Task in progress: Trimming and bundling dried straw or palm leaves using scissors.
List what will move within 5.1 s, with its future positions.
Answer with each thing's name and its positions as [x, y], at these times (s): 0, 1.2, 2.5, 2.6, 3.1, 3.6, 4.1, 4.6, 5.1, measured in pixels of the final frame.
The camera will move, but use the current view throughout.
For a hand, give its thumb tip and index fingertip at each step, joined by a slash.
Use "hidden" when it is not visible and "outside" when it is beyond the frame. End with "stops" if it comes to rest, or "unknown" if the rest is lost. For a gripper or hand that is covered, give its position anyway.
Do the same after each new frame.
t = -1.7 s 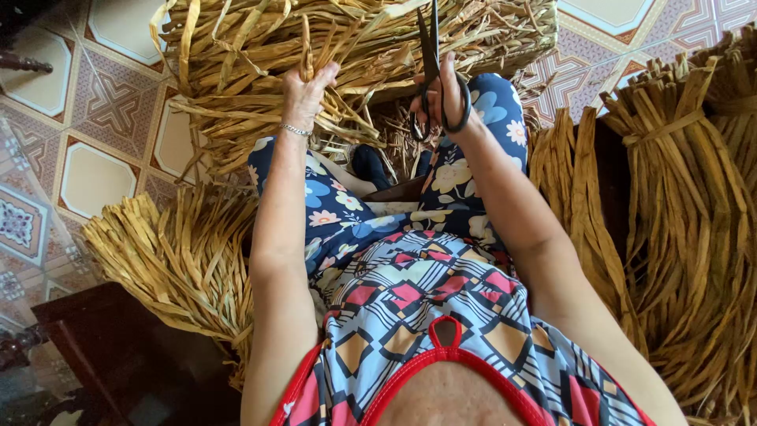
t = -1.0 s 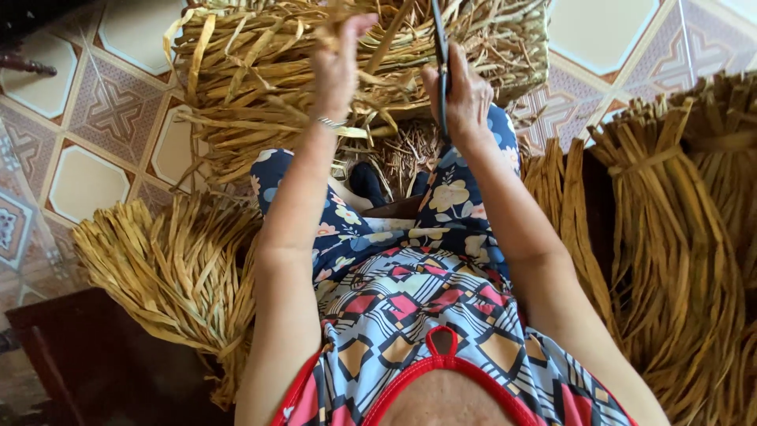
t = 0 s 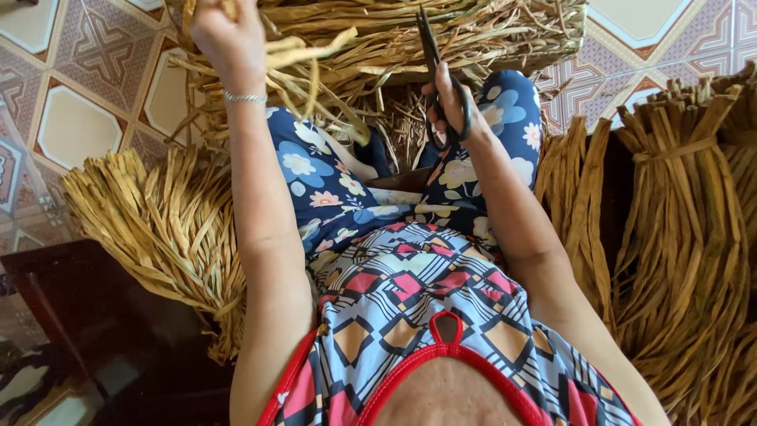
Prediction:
large black scissors: [435, 80] [459, 51] [444, 65] [445, 60] [471, 43] [437, 79] [445, 72] [443, 71] [440, 52]
handful of dried straw strips: [234, 21] [350, 27] [351, 22] [350, 25] [340, 30] outside outside [345, 17] [357, 24]
left hand: outside/[236, 1] [369, 24]/[370, 35] [372, 11]/[381, 12] [371, 20]/[381, 21] [365, 30]/[362, 27] outside outside outside/[364, 12] [378, 11]/[373, 22]
right hand: [443, 65]/[425, 93] [468, 39]/[438, 52] [452, 78]/[429, 68] [463, 76]/[430, 62] [481, 47]/[445, 57] [447, 64]/[421, 94] [454, 66]/[426, 91] [444, 86]/[431, 76] [436, 62]/[441, 49]

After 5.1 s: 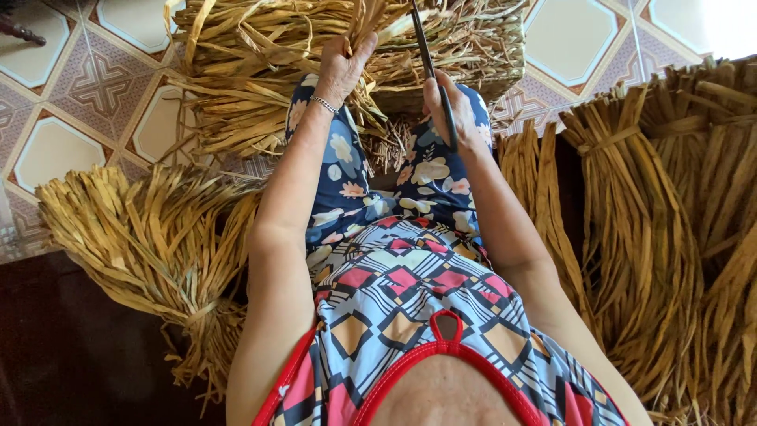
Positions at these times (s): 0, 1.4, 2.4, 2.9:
large black scissors: [431, 73] [456, 54] [415, 75] [423, 82]
handful of dried straw strips: [352, 50] [330, 64] [356, 70] [348, 59]
left hand: [373, 38]/[367, 49] [355, 51]/[356, 63] [375, 63]/[383, 64] [365, 47]/[373, 43]
right hand: [429, 80]/[430, 72] [426, 79]/[430, 49] [390, 107]/[391, 87] [407, 104]/[413, 80]

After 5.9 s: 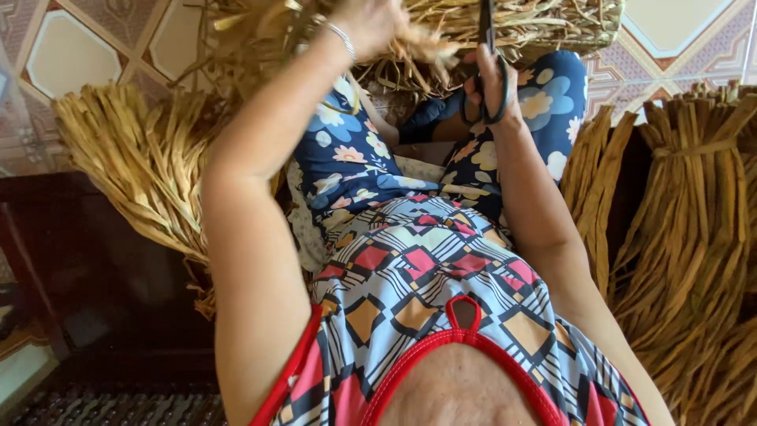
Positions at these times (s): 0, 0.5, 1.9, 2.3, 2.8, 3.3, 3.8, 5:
large black scissors: [487, 50] [511, 49] [514, 52] [508, 49] [492, 55] [457, 64] [516, 63] [500, 12]
handful of dried straw strips: [405, 40] [391, 13] outside outside outside outside outside outside
left hand: [399, 25]/[390, 19] [391, 19]/[390, 14] outside outside outside outside [458, 7]/[452, 10] outside
right hand: [482, 47]/[468, 59] [513, 45]/[488, 50] [536, 53]/[492, 56] [526, 55]/[486, 62] [506, 60]/[466, 66] [476, 71]/[438, 68] [532, 77]/[490, 76] [477, 16]/[463, 28]

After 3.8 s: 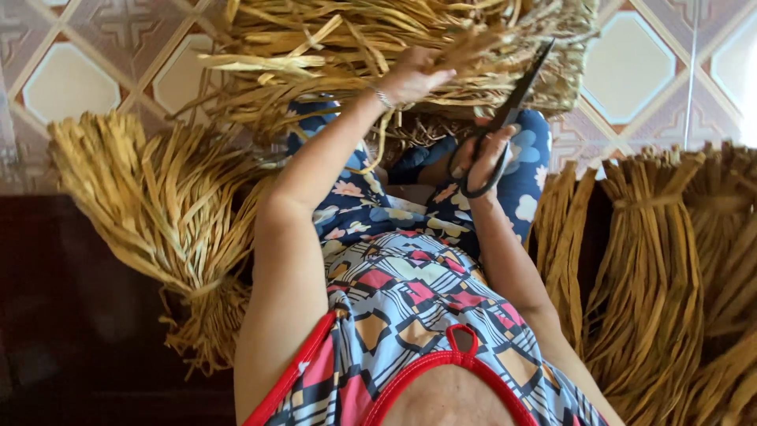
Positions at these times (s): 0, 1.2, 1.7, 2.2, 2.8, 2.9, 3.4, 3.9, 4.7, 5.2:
large black scissors: [502, 118] [487, 77] [517, 76] [499, 81] [468, 103] [470, 107] [504, 117] [494, 118] [474, 117] [490, 77]
handful of dried straw strips: [440, 62] [367, 49] [386, 60] [416, 63] [404, 65] [406, 66] [344, 23] [388, 5] [370, 12] [388, 102]
left hand: [452, 71]/[446, 73] [387, 44]/[391, 41] [407, 68]/[406, 74] [438, 74]/[435, 84] [430, 71]/[434, 70] [432, 73]/[435, 67] [365, 1]/[361, 18] [394, 9]/outside [392, 11]/[390, 28] [392, 106]/[394, 109]
right hand: [516, 130]/[478, 128] [469, 78]/[457, 87] [482, 84]/[514, 55] [471, 88]/[501, 67] [478, 115]/[445, 109] [479, 117]/[447, 113] [522, 122]/[483, 118] [509, 122]/[474, 121] [489, 124]/[453, 120] [454, 83]/[469, 66]

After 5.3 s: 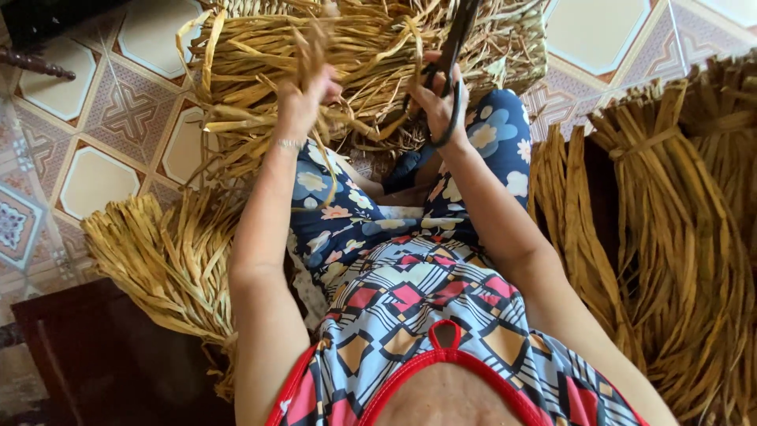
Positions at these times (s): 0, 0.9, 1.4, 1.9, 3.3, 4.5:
large black scissors: [448, 62] [415, 121] [438, 100] [470, 100] [437, 81] [415, 110]
handful of dried straw strips: [310, 76] [326, 71] [348, 79] [373, 45] [356, 80] [338, 83]
left hand: [339, 80]/[342, 88] [351, 64]/[355, 62] [367, 73]/[372, 81] [396, 54]/[383, 50] [380, 77]/[386, 90] [360, 72]/[366, 75]
right hand: [411, 86]/[425, 60] [416, 138]/[407, 122] [447, 109]/[417, 115] [481, 104]/[449, 110] [410, 100]/[427, 74] [418, 122]/[403, 116]

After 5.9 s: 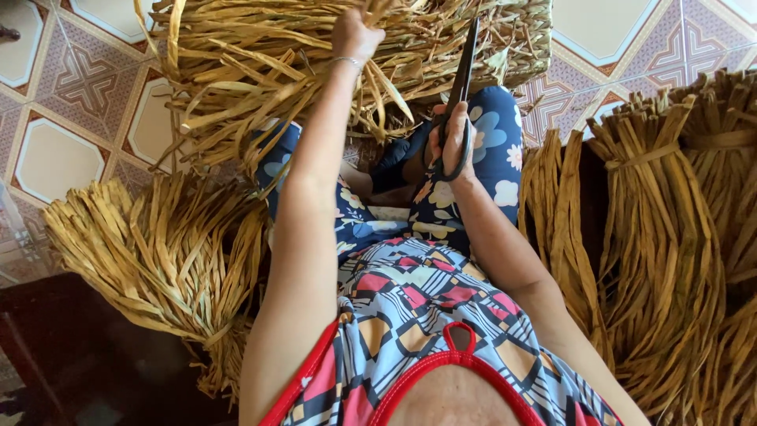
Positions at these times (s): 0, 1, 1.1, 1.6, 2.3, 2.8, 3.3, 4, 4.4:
large black scissors: [458, 102] [436, 80] [407, 103] [401, 113] [395, 119] [468, 101] [461, 99] [432, 83] [426, 91]
handful of dried straw strips: [367, 24] [333, 84] [334, 88] [306, 79] [328, 85] [334, 72] [352, 39] [302, 76] [296, 83]
left hand: [382, 29]/[374, 27] [355, 77]/[363, 91] [357, 77]/[367, 90] [325, 64]/[335, 66] [357, 79]/[357, 82] [361, 68]/[358, 81] [363, 38]/[355, 37] [327, 66]/[329, 62] [318, 69]/[322, 72]
right hand: [465, 105]/[437, 111] [406, 94]/[418, 70] [387, 109]/[396, 85] [383, 130]/[392, 106] [404, 127]/[387, 130] [476, 106]/[442, 108] [473, 102]/[439, 107] [411, 84]/[410, 79] [417, 100]/[404, 91]

